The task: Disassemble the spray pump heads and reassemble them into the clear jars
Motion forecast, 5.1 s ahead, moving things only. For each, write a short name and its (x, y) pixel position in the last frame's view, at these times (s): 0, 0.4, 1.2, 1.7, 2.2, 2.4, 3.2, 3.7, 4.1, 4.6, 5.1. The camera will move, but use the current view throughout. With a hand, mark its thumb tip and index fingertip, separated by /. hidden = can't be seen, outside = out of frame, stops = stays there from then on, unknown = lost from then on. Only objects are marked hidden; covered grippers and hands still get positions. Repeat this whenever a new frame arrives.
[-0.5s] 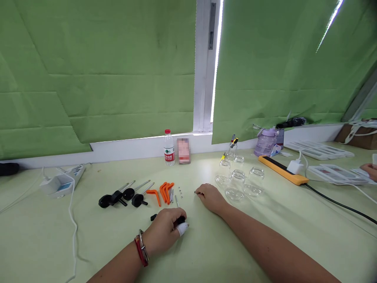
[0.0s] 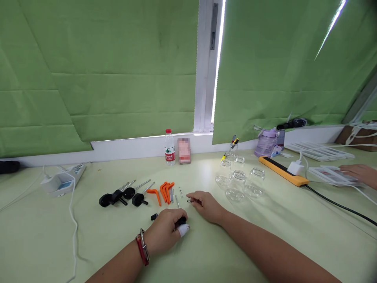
small metal spring: (189, 200) (191, 200) (197, 207) (195, 207) (195, 206) (197, 202) hidden hidden hidden hidden hidden
right hand: (195, 203)/(186, 197) (196, 203)/(187, 200) (200, 206)/(195, 207) (199, 207)/(194, 206) (199, 205)/(194, 202) (201, 201)/(195, 197) (196, 210)/(193, 212) (196, 210)/(193, 213) (193, 207)/(189, 209) (188, 219)/(182, 220) (188, 218)/(183, 219)

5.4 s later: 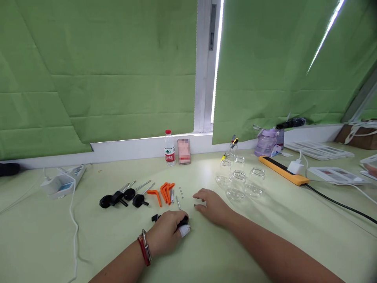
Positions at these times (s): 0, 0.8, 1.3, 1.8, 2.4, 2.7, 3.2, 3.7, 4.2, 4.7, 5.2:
black spray nozzle tube: (183, 222) (183, 222) (183, 222) (181, 222) (195, 222) (196, 224) (196, 225) (197, 226) (200, 219) (201, 220) (200, 211)
black spray nozzle tube: hidden hidden hidden hidden (170, 228) (172, 230) (189, 230) (190, 230) (194, 221) (195, 222) (193, 215)
black spray nozzle tube: hidden hidden hidden hidden (164, 220) (165, 228) (180, 229) (179, 231) (183, 230) (189, 226) (186, 218)
black spray nozzle tube: hidden hidden hidden hidden (160, 220) (164, 222) (170, 227) (176, 231) (179, 230) (187, 227) (182, 218)
left hand: (186, 227)/(184, 230) (186, 228)/(184, 230) (186, 228)/(185, 230) (186, 226)/(189, 229) (172, 236)/(176, 215) (174, 252)/(182, 221) (194, 246)/(192, 224) (180, 258)/(184, 219) (181, 248)/(184, 219) (189, 244)/(192, 209) (170, 200)/(173, 191)
right hand: (197, 205)/(192, 199) (191, 215)/(185, 212) (191, 217)/(184, 215) (190, 225)/(188, 222) (192, 212)/(193, 209) (194, 215)/(194, 212) (194, 215)/(193, 213) (199, 256)/(183, 221) (198, 247)/(189, 215) (197, 247)/(187, 210) (186, 257)/(178, 223)

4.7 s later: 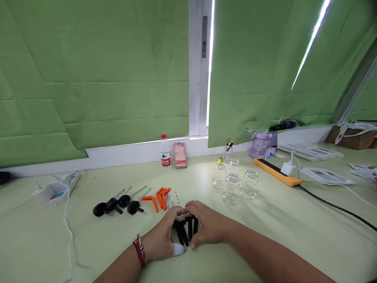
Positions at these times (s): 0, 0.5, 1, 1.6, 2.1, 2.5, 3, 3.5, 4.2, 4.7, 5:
black spray nozzle tube: (196, 226) (194, 217) hidden hidden hidden hidden (205, 191) stops
black spray nozzle tube: (190, 228) (187, 221) hidden hidden hidden hidden (202, 193) stops
black spray nozzle tube: (184, 233) (181, 224) hidden hidden hidden hidden (199, 194) stops
black spray nozzle tube: (180, 233) (175, 224) (191, 197) (190, 189) (192, 188) (193, 193) stops
black pump head with metal rod: (134, 207) (134, 207) (134, 207) (134, 207) (134, 207) (134, 207) (135, 206) (137, 206) (140, 202) (142, 203) (145, 203)
left hand: (184, 251)/(187, 215) (164, 206)/(168, 197) (170, 213)/(172, 200) (170, 215)/(172, 201) unknown
right hand: (191, 254)/(182, 216) (180, 265)/(172, 230) (194, 217)/(191, 199) (194, 205)/(190, 192) (194, 205)/(191, 190) (191, 216)/(187, 194) unknown

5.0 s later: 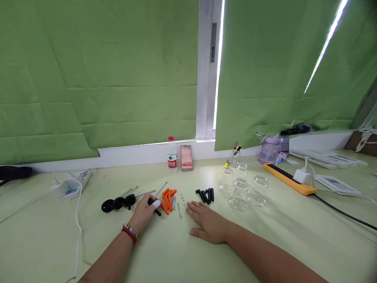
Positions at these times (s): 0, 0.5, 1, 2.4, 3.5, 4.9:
black pump head with metal rod: (152, 203) (172, 216) (175, 220) (171, 212) (181, 229) (165, 208)
orange trigger lever: (163, 205) (184, 215) (188, 219) (193, 208) (189, 223) (172, 199)
metal piston pin: (180, 210) hidden hidden hidden hidden (181, 229)
left hand: (161, 200)/(158, 202) (180, 216)/(179, 213) (186, 223)/(183, 219) (180, 219)/(179, 208) (189, 236)/(190, 219) (161, 195)/(171, 198)

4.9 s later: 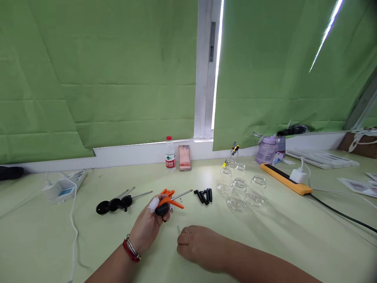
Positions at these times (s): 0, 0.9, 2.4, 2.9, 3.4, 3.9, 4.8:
black spray nozzle tube: (199, 196) (199, 196) (199, 196) (199, 196) (199, 195) (195, 207) (187, 219)
black pump head with metal rod: (162, 209) (187, 234) (182, 228) (180, 223) (175, 214) (168, 207) (168, 206)
orange trigger lever: (170, 202) (193, 226) hidden (176, 218) (175, 206) (168, 196) (169, 197)
metal piston pin: (178, 230) (189, 214) hidden hidden hidden hidden hidden
left hand: (159, 196)/(169, 198) (185, 217)/(196, 220) (178, 214)/(189, 212) (187, 228)/(189, 222) (180, 216)/(182, 210) (174, 209)/(175, 196) (173, 209)/(176, 198)
right hand: (188, 252)/(186, 256) (194, 205)/(191, 204) (187, 233)/(176, 226) (188, 230)/(179, 215) (201, 200)/(200, 200) (198, 212)/(202, 215) (192, 224)/(187, 222)

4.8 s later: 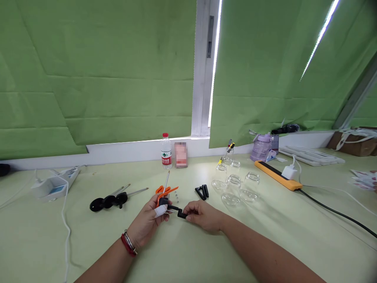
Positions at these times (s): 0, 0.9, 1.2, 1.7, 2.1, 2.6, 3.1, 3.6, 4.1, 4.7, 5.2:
black spray nozzle tube: (183, 215) (173, 228) (184, 209) (184, 209) (182, 209) (183, 213) (175, 217) (177, 215) (177, 218) (179, 226) (175, 221)
black pump head with metal rod: (164, 203) (166, 205) (162, 200) (162, 203) (162, 204) (163, 207) (164, 201) (168, 198) (171, 200) (172, 202) (169, 206)
left hand: (168, 205)/(172, 195) (171, 207)/(171, 198) (166, 201)/(166, 194) (170, 209)/(168, 199) (172, 209)/(169, 201) (173, 214)/(171, 205) (174, 212)/(165, 194) (180, 226)/(165, 186) (182, 233)/(175, 190) (186, 241)/(175, 189) (180, 232)/(172, 192)
right hand: (187, 220)/(182, 217) (177, 235)/(177, 231) (187, 213)/(187, 214) (186, 212)/(185, 213) (185, 214)/(181, 217) (185, 218)/(182, 219) (174, 225)/(170, 224) (177, 217)/(171, 222) (178, 218)/(173, 225) (177, 217)/(173, 226) (179, 214)/(174, 221)

